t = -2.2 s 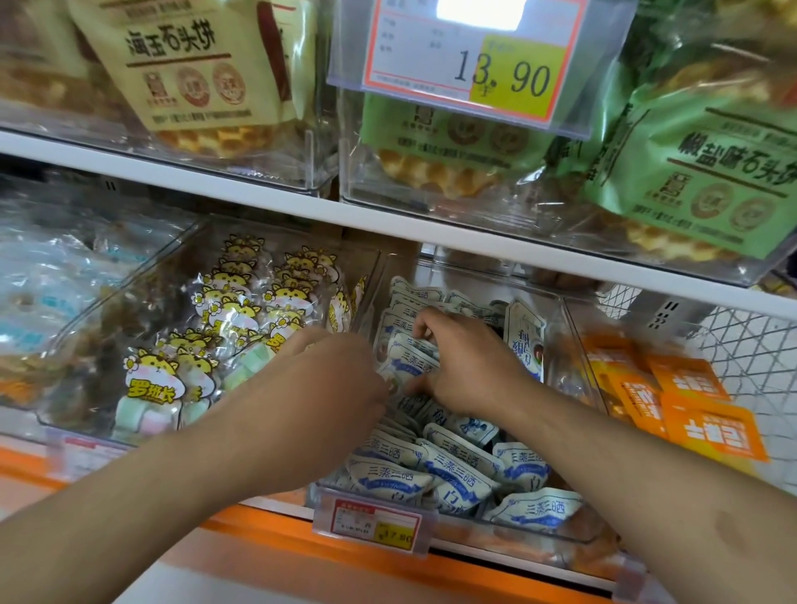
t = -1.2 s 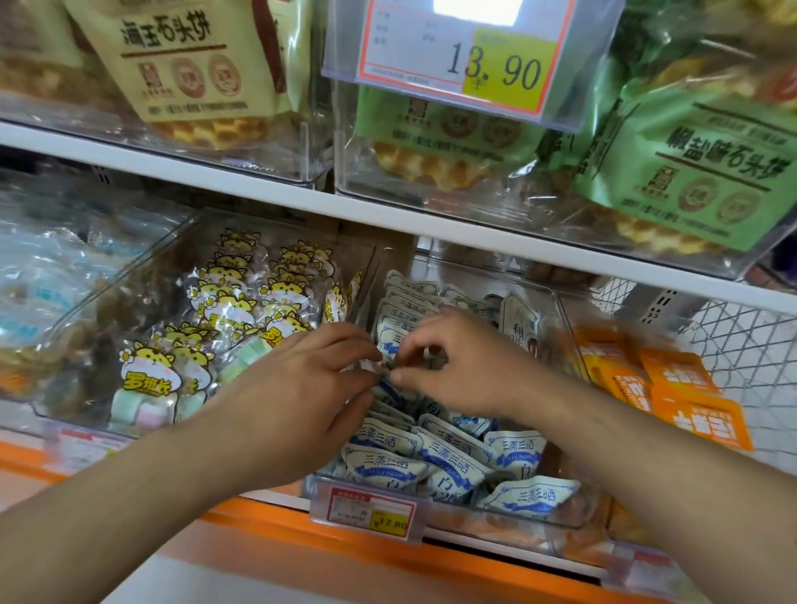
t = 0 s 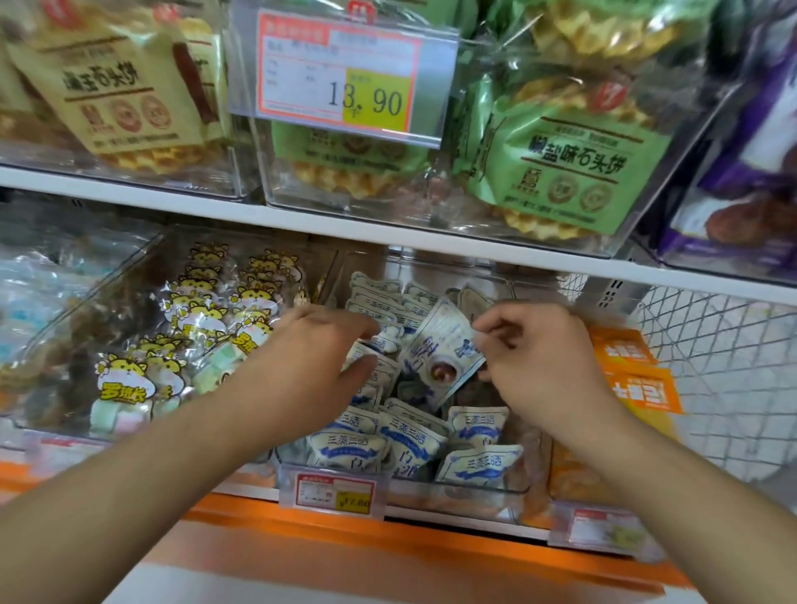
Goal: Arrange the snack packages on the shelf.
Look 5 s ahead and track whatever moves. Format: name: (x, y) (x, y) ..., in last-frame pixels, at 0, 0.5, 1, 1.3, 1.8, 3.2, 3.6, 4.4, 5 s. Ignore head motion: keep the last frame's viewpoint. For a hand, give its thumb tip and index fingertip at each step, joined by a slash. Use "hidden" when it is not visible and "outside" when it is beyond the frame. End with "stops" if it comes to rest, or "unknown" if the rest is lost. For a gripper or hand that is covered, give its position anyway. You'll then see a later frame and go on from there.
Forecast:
white and blue plum snack packet: (442, 352) (402, 339) (414, 386) (398, 403) (388, 410) (407, 411) (416, 392) (411, 384) (415, 380)
left hand: (377, 353)/(381, 321) (407, 332)/(386, 302) (428, 385)/(435, 361) (406, 417)/(417, 378) (388, 416)/(401, 383) (401, 415)/(415, 382) (407, 395)/(415, 367) (407, 381)/(416, 342) (413, 374)/(429, 331)
right hand: (480, 335)/(470, 340) (485, 356)/(473, 353) (494, 402)/(495, 418) (468, 386)/(425, 368) (466, 381)/(405, 368) (458, 368)/(427, 361) (434, 344)/(433, 339) (488, 394)/(456, 381) (478, 374)/(477, 384)

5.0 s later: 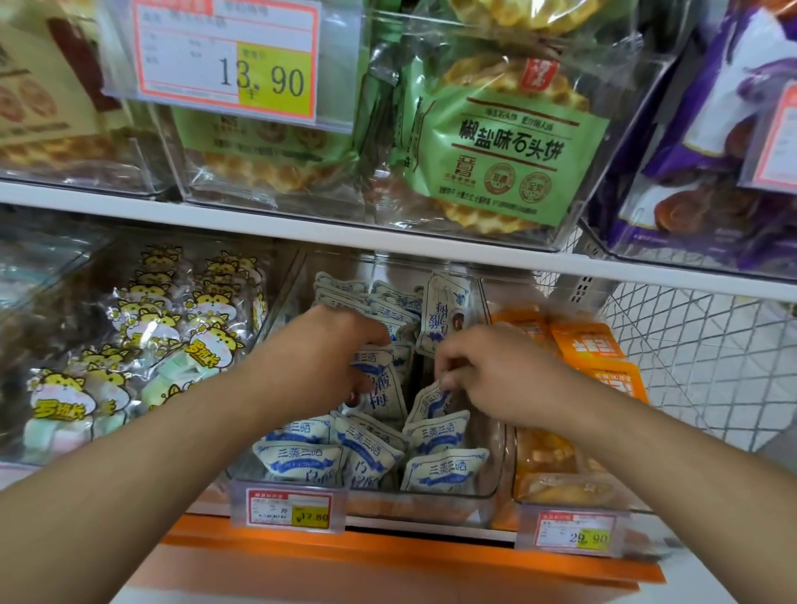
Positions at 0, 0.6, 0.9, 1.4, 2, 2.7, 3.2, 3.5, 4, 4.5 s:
white and blue plum snack packet: (377, 384) (392, 405) (391, 401) (388, 400) hidden hidden hidden hidden hidden hidden
white and blue plum snack packet: (443, 314) (443, 314) (443, 314) (443, 314) (457, 318) (452, 375) (468, 490) (448, 414) (446, 473) (449, 442)
white and blue plum snack packet: hidden hidden hidden hidden hidden hidden (474, 354) (474, 354) (474, 354) (449, 335)
left hand: (375, 378)/(391, 332) (382, 394)/(406, 371) (371, 378)/(392, 372) (374, 412)/(354, 412) (457, 321)/(434, 308) (442, 342)/(437, 330) (436, 464)/(425, 465) (415, 392)/(408, 406) (432, 462)/(425, 458) (432, 336)/(417, 347)
right hand: (443, 375)/(442, 385) (463, 406)/(458, 418) (492, 413)/(487, 427) (433, 409)/(448, 429) (488, 375)/(471, 348) (459, 373)/(482, 347) (501, 379)/(497, 374) (515, 379)/(506, 369) (464, 462)/(458, 433) (493, 381)/(479, 378)

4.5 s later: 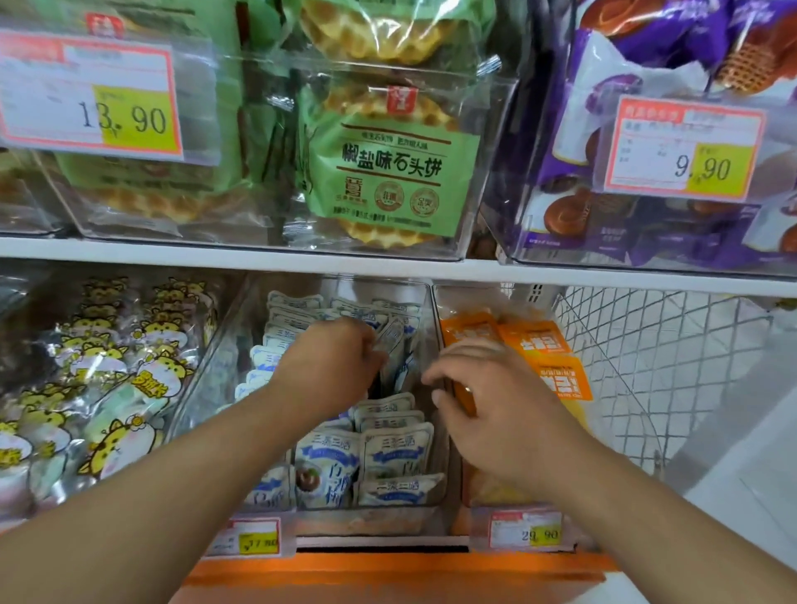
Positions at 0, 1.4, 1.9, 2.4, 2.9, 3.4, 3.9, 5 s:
white and blue plum snack packet: (389, 346) (364, 421) (368, 381) (385, 423) (393, 435) (396, 428) (396, 428) hidden
left hand: (382, 347)/(368, 359) (356, 451)/(360, 420) (344, 367)/(357, 346) (374, 402)/(396, 402) (396, 427)/(404, 423) (393, 389)/(388, 403) (411, 374)/(412, 367) (330, 397)/(355, 374)
right hand: (436, 388)/(423, 386) (402, 371)/(400, 379) (402, 406)/(404, 363) (392, 457)/(402, 411) (409, 445)/(410, 412) (413, 443)/(414, 456) (443, 399)/(433, 404) (440, 430)/(370, 360)

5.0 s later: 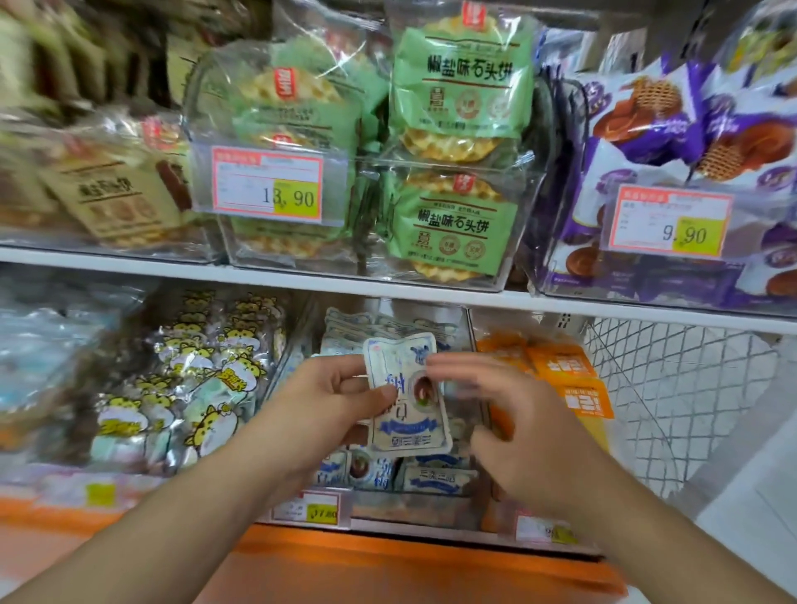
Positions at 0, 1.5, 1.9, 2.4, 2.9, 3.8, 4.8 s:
white and blue plum snack packet: (406, 394) (428, 379) (422, 382) stops
white and blue plum snack packet: hidden (415, 356) (423, 335) (433, 326) (435, 333) (429, 360) (438, 362)
left hand: (390, 394)/(409, 377) (412, 348)/(413, 349) (384, 332)/(387, 330) (375, 368)/(384, 356) (410, 373)/(403, 382) (411, 352)/(418, 355) (396, 364)/(393, 321)
right hand: (477, 427)/(424, 366) (450, 372)/(440, 372) (439, 357)/(450, 329) (463, 326)/(473, 336) (457, 316)/(444, 302) (435, 354)/(431, 349) (447, 340)/(433, 336)

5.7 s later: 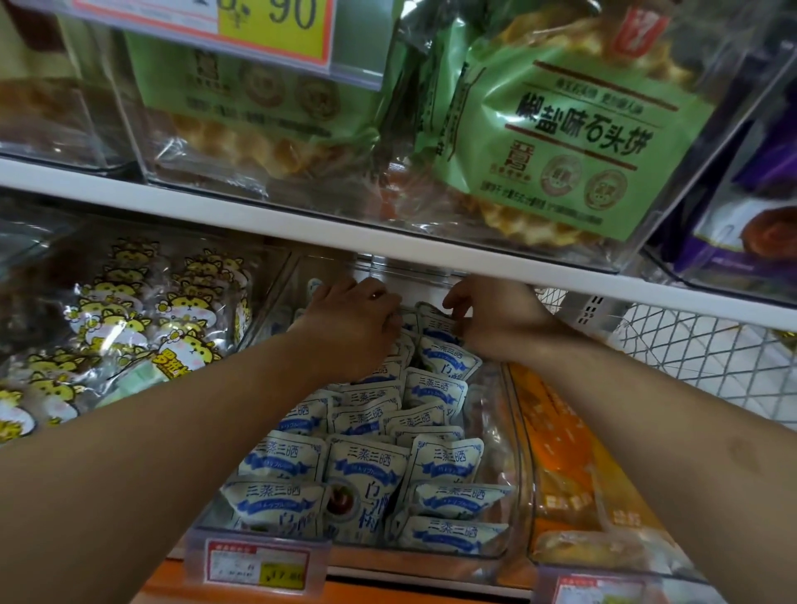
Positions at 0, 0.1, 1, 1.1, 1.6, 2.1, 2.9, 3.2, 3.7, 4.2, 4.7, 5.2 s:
white and blue plum snack packet: (435, 392) (435, 392) (435, 392) (435, 392) (435, 392) (435, 392) (435, 392) (462, 391) (446, 385) (460, 398) (452, 389) (449, 393)
left hand: (397, 316)/(398, 299) (384, 319)/(391, 304) (374, 315)/(384, 309) (370, 317)/(381, 313) (358, 309)/(369, 315) (358, 307)/(366, 310) (426, 379)/(433, 366) (435, 371)/(431, 358) (430, 353)/(431, 346) (434, 389)/(438, 366) (439, 378)/(443, 367) (432, 403)/(444, 372)
right hand: (465, 325)/(445, 306) (462, 325)/(443, 311) (456, 317)/(442, 307) (432, 317)/(421, 309) (462, 308)/(450, 311) (482, 330)/(455, 327) (492, 377)/(491, 353) (493, 377)/(494, 352) (491, 378)/(492, 354) stops

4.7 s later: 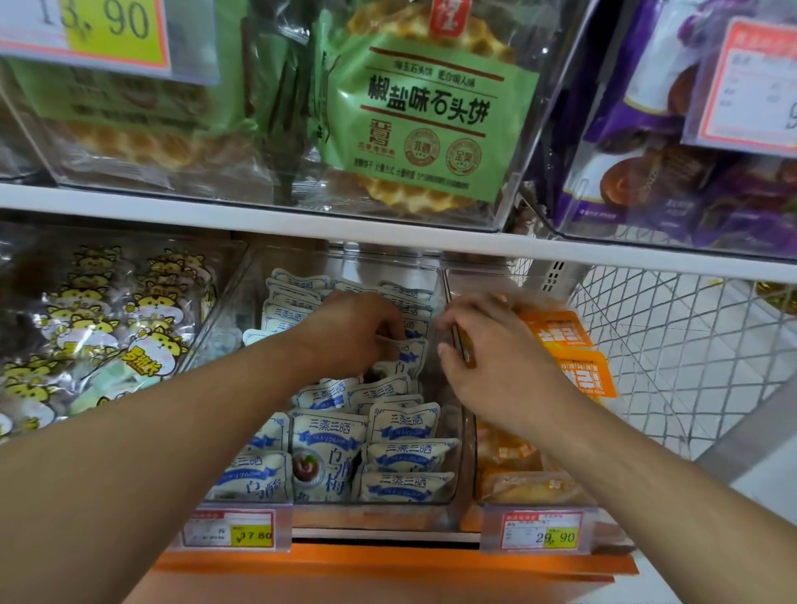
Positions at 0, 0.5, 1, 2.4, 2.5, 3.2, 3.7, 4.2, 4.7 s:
white and blue plum snack packet: (401, 357) (398, 362) (395, 349) (400, 383) (400, 383) (400, 383) hidden hidden hidden
left hand: (398, 351)/(401, 340) (391, 375)/(404, 345) (392, 346)/(397, 329) (403, 346)/(395, 337) (401, 359)/(393, 350) (405, 431)/(397, 400) (399, 407)/(397, 384) (355, 377)/(363, 370) (310, 442)/(308, 399)
right hand: (439, 345)/(438, 326) (440, 344)/(439, 327) (441, 343)/(440, 328) (443, 343)/(438, 343) (445, 343)/(439, 345) (444, 342)/(436, 344) (444, 340)/(436, 343) (401, 462)/(420, 447) (348, 430)/(366, 402)

